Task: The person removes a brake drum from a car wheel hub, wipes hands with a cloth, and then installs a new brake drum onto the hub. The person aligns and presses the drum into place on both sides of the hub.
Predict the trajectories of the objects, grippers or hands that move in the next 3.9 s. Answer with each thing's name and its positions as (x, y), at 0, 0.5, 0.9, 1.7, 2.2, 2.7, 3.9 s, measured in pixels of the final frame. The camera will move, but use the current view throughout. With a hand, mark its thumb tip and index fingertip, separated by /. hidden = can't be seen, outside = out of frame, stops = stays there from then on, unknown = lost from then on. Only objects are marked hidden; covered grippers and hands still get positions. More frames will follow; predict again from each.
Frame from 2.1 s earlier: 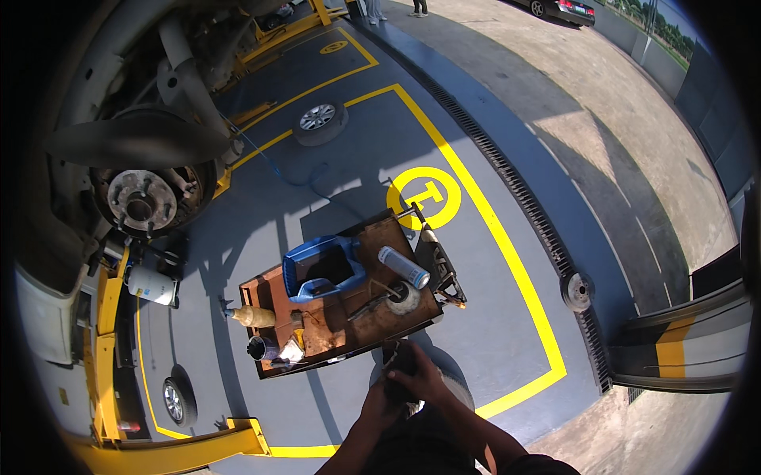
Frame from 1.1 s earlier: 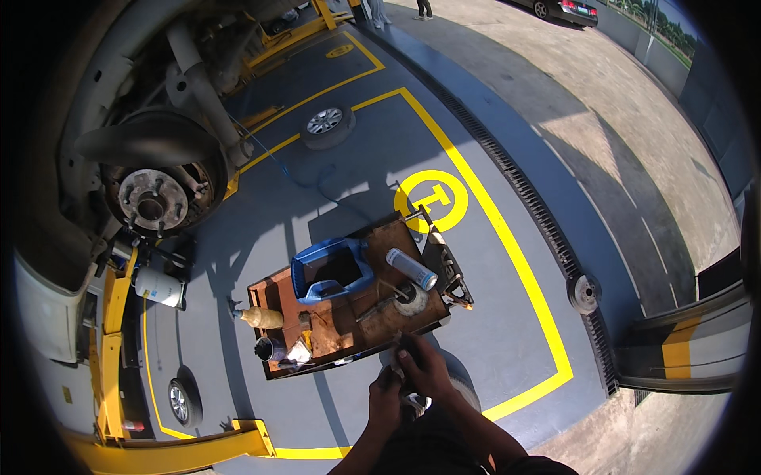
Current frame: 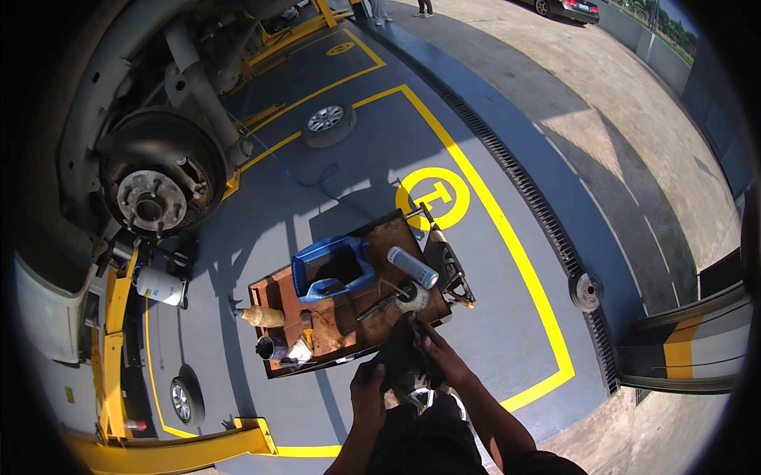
dark sandpaper sheet: (391, 360) (373, 353) (331, 350) (267, 355) (231, 192) (201, 138) (159, 137)
black cloth rag: (428, 359) (424, 349) (413, 337) (380, 329) (362, 325) stops
left hand: (379, 365)/(382, 360) (371, 368)/(368, 365) (330, 365)/(325, 356) (276, 366)/(267, 338) (127, 255)/(141, 239) (116, 97)/(143, 92) (106, 102)/(132, 96)
right hand: (420, 338)/(414, 326) (431, 332)/(425, 321) (400, 338)/(403, 323) (299, 371)/(267, 355) (252, 212)/(225, 190) (189, 142)/(200, 127) (155, 145)/(151, 126)

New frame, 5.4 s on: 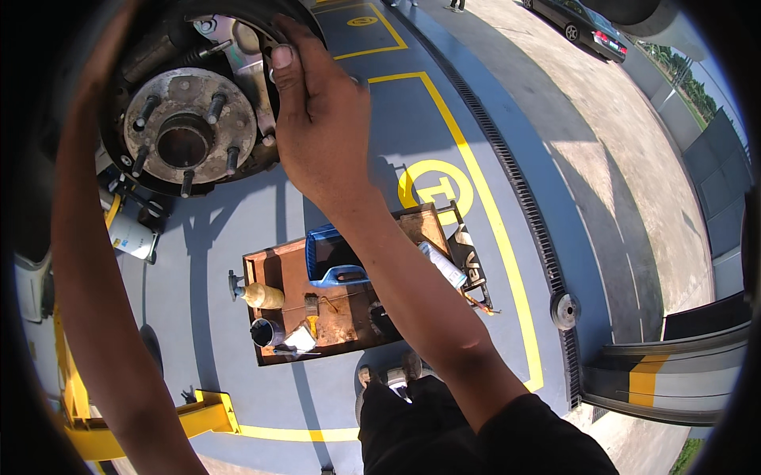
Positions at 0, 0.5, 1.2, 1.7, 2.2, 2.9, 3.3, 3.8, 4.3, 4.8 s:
dark sandpaper sheet: (277, 36) (266, 21) (283, 35) (196, 12) (231, 11) (204, 12) (207, 14) (290, 36) (204, 17) (227, 12)
right hand: (261, 41)/(270, 19) (249, 44)/(255, 19) (261, 25)/(260, 3) (219, 34)/(213, 16) (244, 33)/(239, 15) (231, 42)/(222, 22) (237, 32)/(231, 14) (267, 25)/(261, 7) (228, 40)/(222, 17) (240, 36)/(234, 14)

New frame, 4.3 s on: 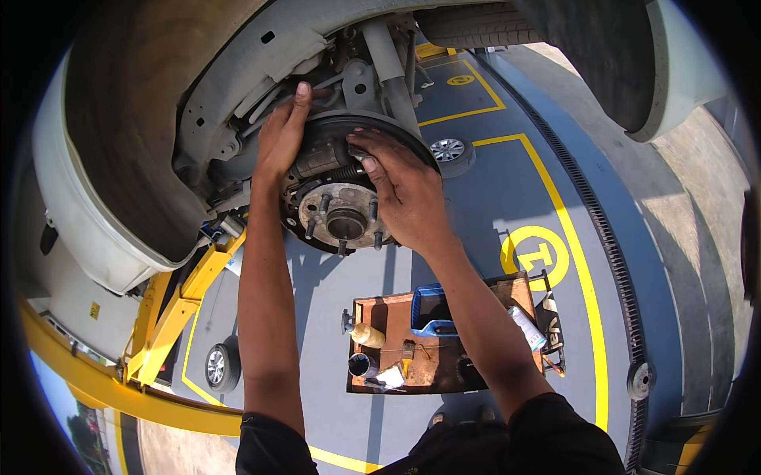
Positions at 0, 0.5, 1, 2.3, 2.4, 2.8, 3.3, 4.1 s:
dark sandpaper sheet: (357, 146) (372, 143) (392, 155) (365, 146) (411, 169) (395, 153) (356, 141) (403, 156)
right hand: (377, 168)/(368, 147) (384, 165)/(376, 144) (390, 156)/(381, 139) (385, 162)/(374, 143) (398, 163)/(388, 143) (391, 157)/(386, 138) (380, 162)/(376, 145) (395, 172)/(394, 156)

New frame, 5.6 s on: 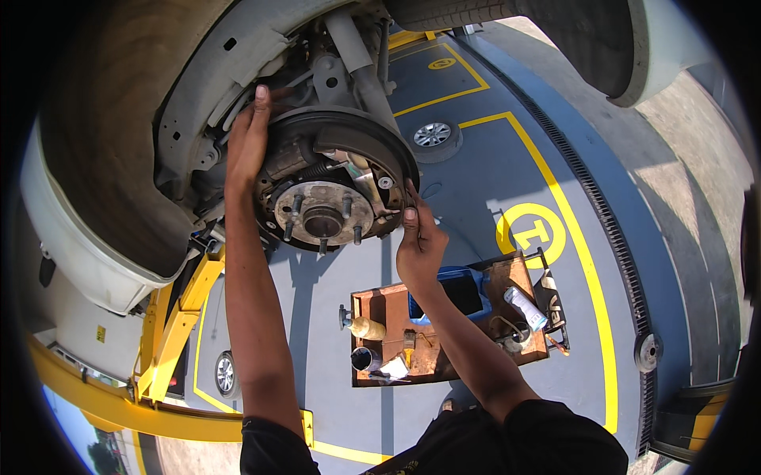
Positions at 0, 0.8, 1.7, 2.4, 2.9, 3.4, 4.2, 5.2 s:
dark sandpaper sheet: (408, 196) (408, 202) (403, 197) (404, 216) (400, 208) (409, 200) (409, 189) (402, 180)
right hand: (395, 190)/(394, 164) (399, 201)/(399, 178) (401, 209)/(403, 183) (398, 225)/(404, 200) (395, 229)/(398, 210) (406, 193)/(401, 186) (408, 227)/(416, 177) (402, 213)/(404, 171)

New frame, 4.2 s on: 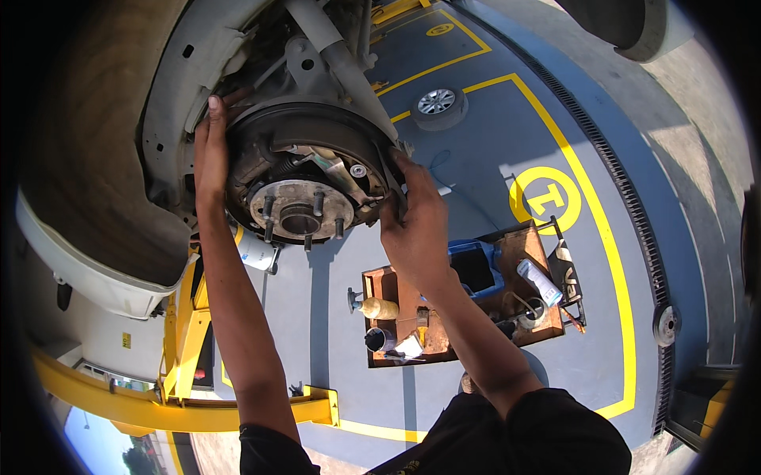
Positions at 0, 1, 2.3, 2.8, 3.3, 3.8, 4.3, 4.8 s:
dark sandpaper sheet: (391, 172) (382, 163) (348, 141) (356, 137) (316, 127) (338, 115) (326, 119) (365, 143)
left hand: (212, 92)/(245, 91) (219, 91)/(244, 90) (236, 88)/(253, 87) (244, 83)/(261, 77) (242, 79)/(276, 78) (237, 78)/(279, 79) (247, 79)/(282, 74) (246, 80)/(274, 75)
right hand: (395, 213)/(398, 157) (386, 199)/(384, 153) (342, 159)/(337, 118) (361, 149)/(340, 111) (343, 148)/(312, 119) (348, 137)/(329, 106) (349, 147)/(325, 112) (368, 156)/(347, 116)

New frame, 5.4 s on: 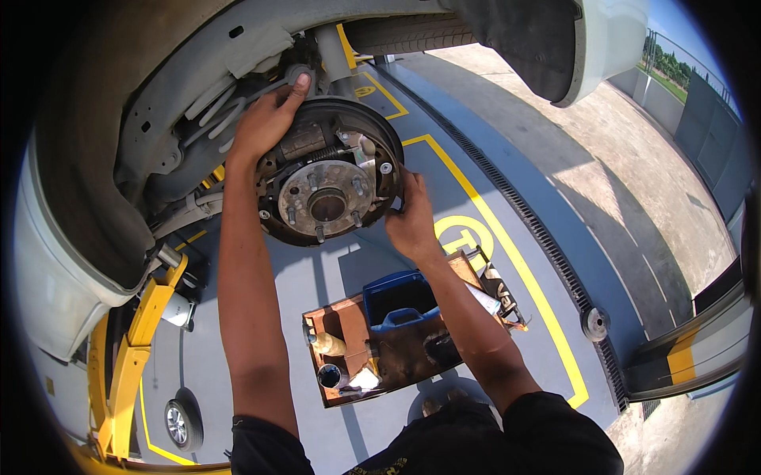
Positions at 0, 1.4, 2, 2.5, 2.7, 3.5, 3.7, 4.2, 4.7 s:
dark sandpaper sheet: (400, 190) (372, 145) (353, 131) (352, 132) (348, 121) (363, 129) (369, 133) (350, 129) (370, 140)
right hand: (392, 193)/(389, 146) (381, 180)/(369, 131) (366, 162)/(352, 124) (365, 162)/(353, 127) (368, 160)/(353, 121) (360, 167)/(358, 127) (366, 172)/(363, 127) (368, 173)/(352, 125) (384, 181)/(367, 133)

